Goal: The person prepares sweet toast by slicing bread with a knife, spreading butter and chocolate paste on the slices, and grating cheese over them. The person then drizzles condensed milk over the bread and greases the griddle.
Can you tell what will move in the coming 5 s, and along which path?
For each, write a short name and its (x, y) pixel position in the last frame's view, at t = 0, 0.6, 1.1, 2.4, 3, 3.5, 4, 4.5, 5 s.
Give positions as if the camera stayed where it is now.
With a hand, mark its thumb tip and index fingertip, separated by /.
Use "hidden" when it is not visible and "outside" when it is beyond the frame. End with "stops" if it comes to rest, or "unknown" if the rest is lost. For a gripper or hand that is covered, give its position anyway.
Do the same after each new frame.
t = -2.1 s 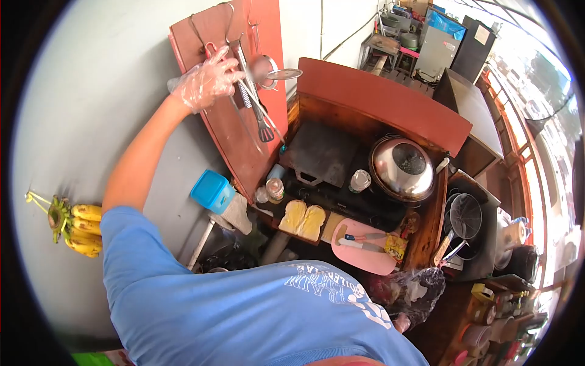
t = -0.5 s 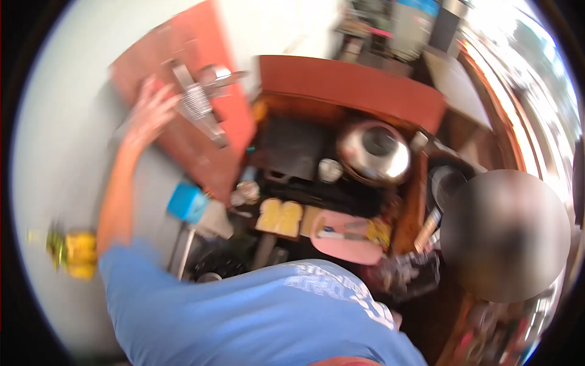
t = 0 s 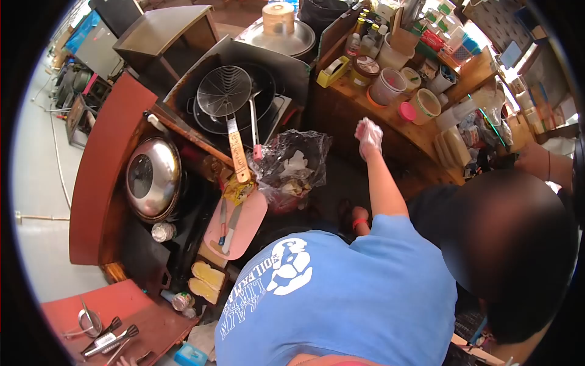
chocolate spread tub: (362, 73) (362, 68) (350, 93) (244, 236) (233, 228) (228, 228) (239, 223) stops
round brown tub lid: (367, 65) (366, 64) (360, 88) (237, 239) (226, 229) (219, 227) (241, 190) (231, 185) (231, 185)
left hand: outside/(121, 359) (186, 324)/(183, 318) (197, 315)/(195, 312) (230, 245)/(225, 237) (227, 237)/(224, 237) (220, 227)/(223, 234) (209, 189)/(211, 196) (196, 185)/(198, 188) (216, 253)/(215, 255)
right hand: (364, 116)/(359, 122) (364, 68)/(359, 68) (354, 107)/(356, 103) (251, 230)/(251, 228) (234, 245)/(223, 214) (233, 242)/(215, 211) (236, 197)/(234, 192) (245, 203)/(246, 200) (244, 214)/(248, 219)

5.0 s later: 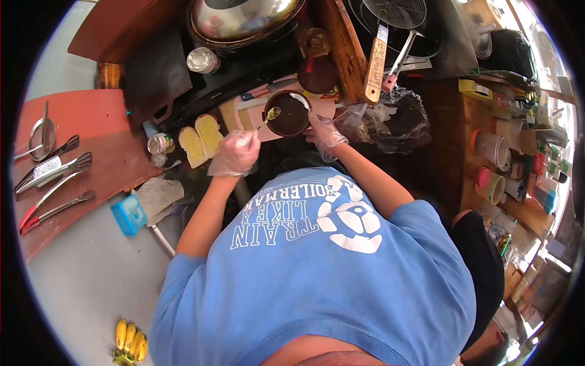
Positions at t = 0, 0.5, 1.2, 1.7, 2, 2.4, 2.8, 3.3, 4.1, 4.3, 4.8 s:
chocolate spread tub: (288, 113) (284, 113) (233, 120) (218, 128) (259, 124) (291, 118) (300, 114) stops
metal spoon: (266, 120) (276, 123) (221, 134) (170, 155) (192, 150) (188, 144) (190, 137) (190, 143) (191, 139) (197, 150) (185, 138)
left hand: (256, 134)/(253, 134) (266, 130)/(269, 125) (195, 147)/(203, 143) (154, 171)/(158, 165) (186, 163)/(185, 157) (183, 157)/(181, 149) (178, 149)/(180, 148) (180, 153)/(181, 154) (180, 145)/(183, 149) (193, 163)/(195, 164) (179, 146)/(181, 144)
right hand: (308, 114)/(305, 119) (309, 111)/(299, 110) (255, 119)/(248, 116) (237, 123)/(232, 122) (279, 123)/(273, 119) (311, 126)/(302, 116) (324, 126)/(309, 119) (279, 146)/(282, 148) (226, 147)/(229, 144) stops

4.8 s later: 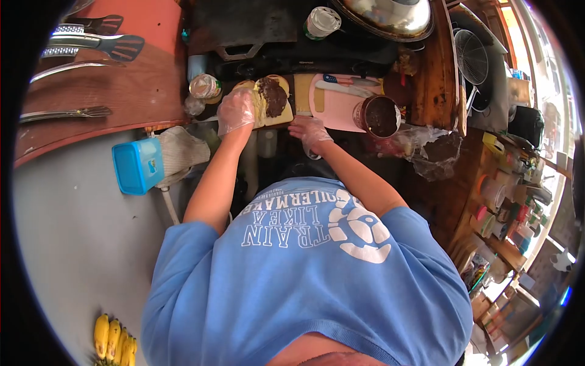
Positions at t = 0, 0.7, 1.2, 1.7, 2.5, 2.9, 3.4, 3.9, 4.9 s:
metal spoon: (258, 91) (258, 125) (264, 107) (257, 82) (256, 127) (239, 124) (234, 134) (236, 125) (251, 131)
left hand: (248, 97)/(248, 96) (247, 132)/(246, 136) (250, 110)/(252, 110) (250, 84)/(248, 85) (249, 135)/(249, 135) (231, 137)/(232, 137) (224, 143)/(223, 142) (231, 136)/(233, 142) (235, 141)/(238, 141)
right hand: (296, 119)/(294, 116) (300, 116)/(293, 118) (294, 116)/(291, 117) (293, 116)/(290, 117) (289, 120)/(288, 118) (267, 141)/(265, 137) (244, 139)/(242, 132) (242, 135)/(240, 126) (268, 145)/(267, 135)

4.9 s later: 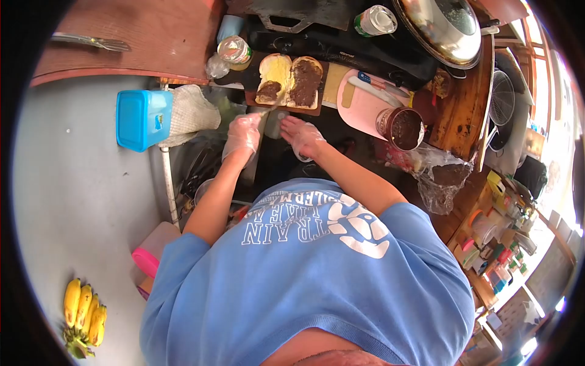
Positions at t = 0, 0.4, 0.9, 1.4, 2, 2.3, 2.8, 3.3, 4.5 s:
round brown tub lid: (425, 104) (425, 104) (425, 104) (425, 104) (429, 115) (436, 131) (428, 138) (424, 134) (421, 127)
metal spoon: (273, 108) (276, 106) (443, 99) (416, 97) (413, 93) hidden hidden hidden hidden
left hand: (254, 115)/(256, 115) (269, 117)/(271, 116) (431, 102)/(430, 97) (410, 93)/(403, 89) (383, 109)/(379, 103) (395, 112)/(387, 106) (433, 146)/(436, 126) (418, 157)/(433, 130) (136, 159)/(143, 146)
right hand: (286, 127)/(285, 116) (336, 139)/(332, 131) (402, 176)/(399, 171) (414, 147)/(406, 146) (433, 123)/(428, 128) (430, 147)/(437, 145) (421, 161)/(424, 157) (414, 141)/(409, 138) (432, 138)/(424, 132)

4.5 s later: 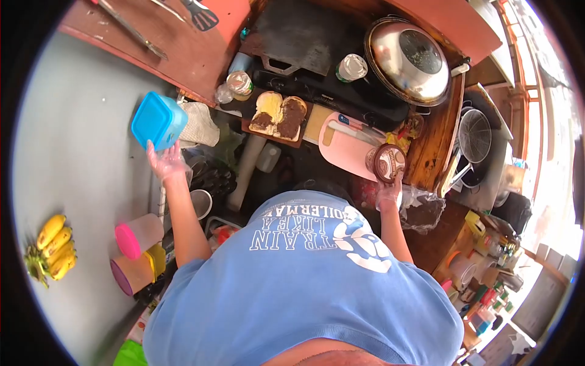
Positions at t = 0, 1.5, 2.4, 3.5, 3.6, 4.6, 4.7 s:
blue plastic cheese container: (168, 127) (346, 155) (353, 149) stops
blue plastic container lid: (153, 119) (335, 129) hidden hidden hidden hidden hidden
slotted steel serving tongs: (194, 8) (194, 8) (194, 8) (194, 8) outside outside outside
left hand: (148, 143)/(154, 138) (330, 131)/(318, 135) outside outside outside outside outside
right hand: (400, 173)/(394, 169) (355, 172)/(355, 161) (352, 172)/(357, 164) outside unknown

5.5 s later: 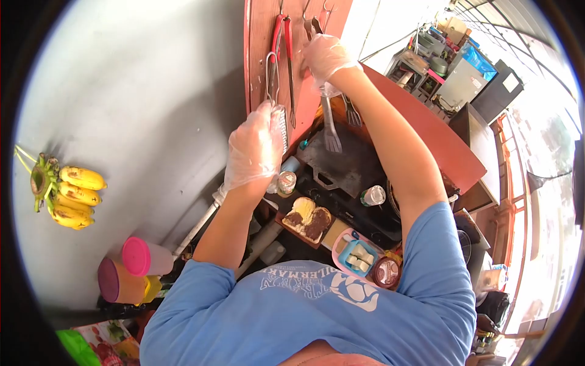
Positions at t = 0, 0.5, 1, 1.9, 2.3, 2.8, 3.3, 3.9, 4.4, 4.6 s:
small metal hand grater: (278, 126) (336, 218) (382, 290) (358, 245) (329, 230) (325, 225) (319, 230) stops
slotted steel serving tongs: (324, 96) (313, 103) stops
small block of cheese: hidden hidden (359, 253) (362, 239) (333, 222) (324, 222) (327, 220) (327, 225) (327, 216) (326, 214)
left hand: (274, 117)/(272, 106) (333, 223)/(344, 223) (359, 258)/(356, 257) (363, 244)/(362, 236) (335, 230)/(335, 217) (325, 231)/(326, 216) (326, 225)/(334, 212) (324, 229)/(330, 220) (326, 220)/(331, 213) (327, 218)/(331, 211)
right hand: (316, 59)/(315, 55) (350, 237)/(343, 220) (379, 303)/(376, 307) (354, 259)/(352, 266) (323, 250)/(324, 250) (317, 239)/(321, 244) (320, 243)/(322, 243) (310, 245)/(313, 241) stops

